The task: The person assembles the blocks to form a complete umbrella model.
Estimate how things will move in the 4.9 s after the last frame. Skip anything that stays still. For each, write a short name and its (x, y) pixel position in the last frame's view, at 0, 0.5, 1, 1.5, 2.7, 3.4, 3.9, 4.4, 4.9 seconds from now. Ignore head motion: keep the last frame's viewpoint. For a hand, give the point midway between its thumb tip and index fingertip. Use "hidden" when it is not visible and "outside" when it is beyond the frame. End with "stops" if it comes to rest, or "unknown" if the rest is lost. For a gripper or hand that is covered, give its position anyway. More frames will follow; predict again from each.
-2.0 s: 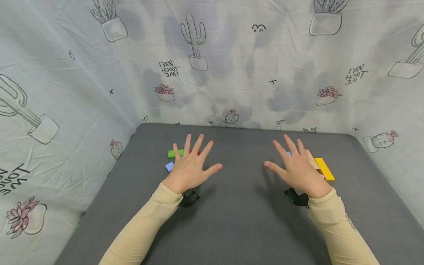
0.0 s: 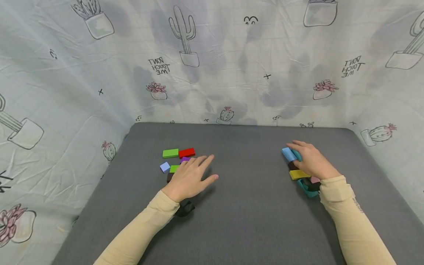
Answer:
light blue rectangular block: (289, 155) (289, 155) (289, 154) (288, 154) (268, 156) (252, 162) (240, 165) (233, 169) (229, 172)
left hand: (213, 167) (214, 168) (213, 167) (213, 170) (214, 175) (214, 176) stops
right hand: (290, 154) (288, 155) (286, 155) (286, 155) (265, 156) (249, 163) (237, 166) (230, 171) (227, 174)

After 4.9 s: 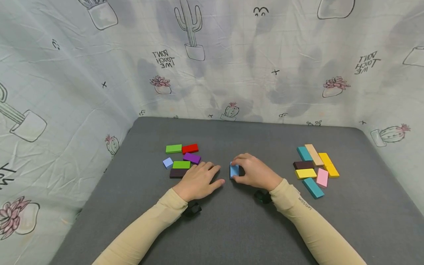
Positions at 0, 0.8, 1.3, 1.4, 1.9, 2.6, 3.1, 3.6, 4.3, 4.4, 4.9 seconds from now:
left hand: (220, 176) (226, 179) (227, 180) stops
right hand: (231, 172) (229, 175) (228, 176) (227, 176) (227, 176) (227, 177) (228, 178) (233, 171) (264, 151) (267, 150) (284, 145)

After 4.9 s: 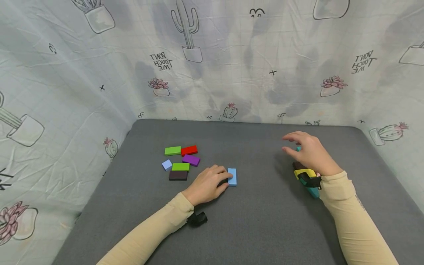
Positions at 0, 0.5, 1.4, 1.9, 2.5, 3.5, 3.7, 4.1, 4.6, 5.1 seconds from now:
light blue rectangular block: (232, 177) (232, 177) (232, 177) (232, 177) (232, 177) (232, 177) (233, 181) (233, 183) (233, 187) (233, 191)
left hand: (229, 183) (229, 182) (229, 182) (229, 182) (229, 182) (229, 184) (230, 188) (230, 190) (229, 194) (229, 197)
right hand: (283, 145) (293, 143) (299, 147) (299, 151) (299, 154) (296, 154) stops

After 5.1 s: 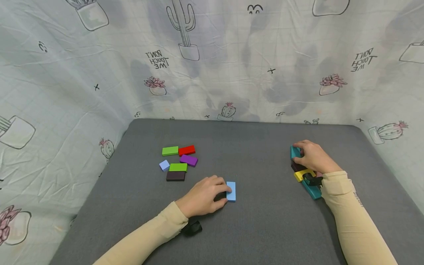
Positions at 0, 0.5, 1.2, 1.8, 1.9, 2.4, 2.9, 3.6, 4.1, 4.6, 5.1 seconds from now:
teal rectangular block: (295, 152) (295, 153) (290, 151) (272, 153) (268, 154) (247, 160) (236, 166) (232, 172) (230, 175) (230, 176) (231, 179)
right hand: (293, 152) (293, 152) (286, 150) (269, 153) (266, 154) (244, 161) (232, 167) (228, 172) (227, 174) (226, 176) (226, 179)

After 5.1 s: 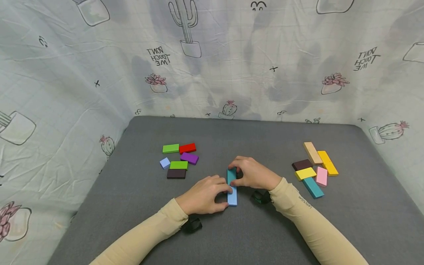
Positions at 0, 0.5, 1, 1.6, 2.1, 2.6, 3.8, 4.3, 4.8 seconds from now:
left hand: (228, 201) (228, 197) (230, 192) stops
right hand: (227, 178) (228, 179) (228, 179) (230, 175) (237, 172) (246, 174) (273, 177) (291, 177) (303, 180)

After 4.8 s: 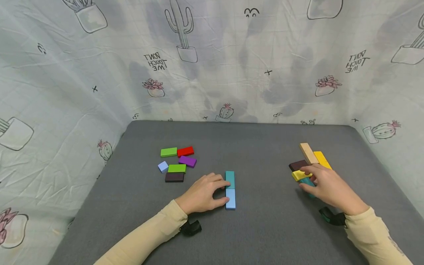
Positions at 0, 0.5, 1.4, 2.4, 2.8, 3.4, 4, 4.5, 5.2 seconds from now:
teal rectangular block: (308, 185) (308, 185) (308, 185) (297, 176) (285, 170) (263, 164) (243, 160) (235, 157) (228, 160)
right hand: (300, 180) (304, 184) (304, 185) (293, 175) (281, 169) (260, 162) (240, 158) (232, 155) (224, 158)

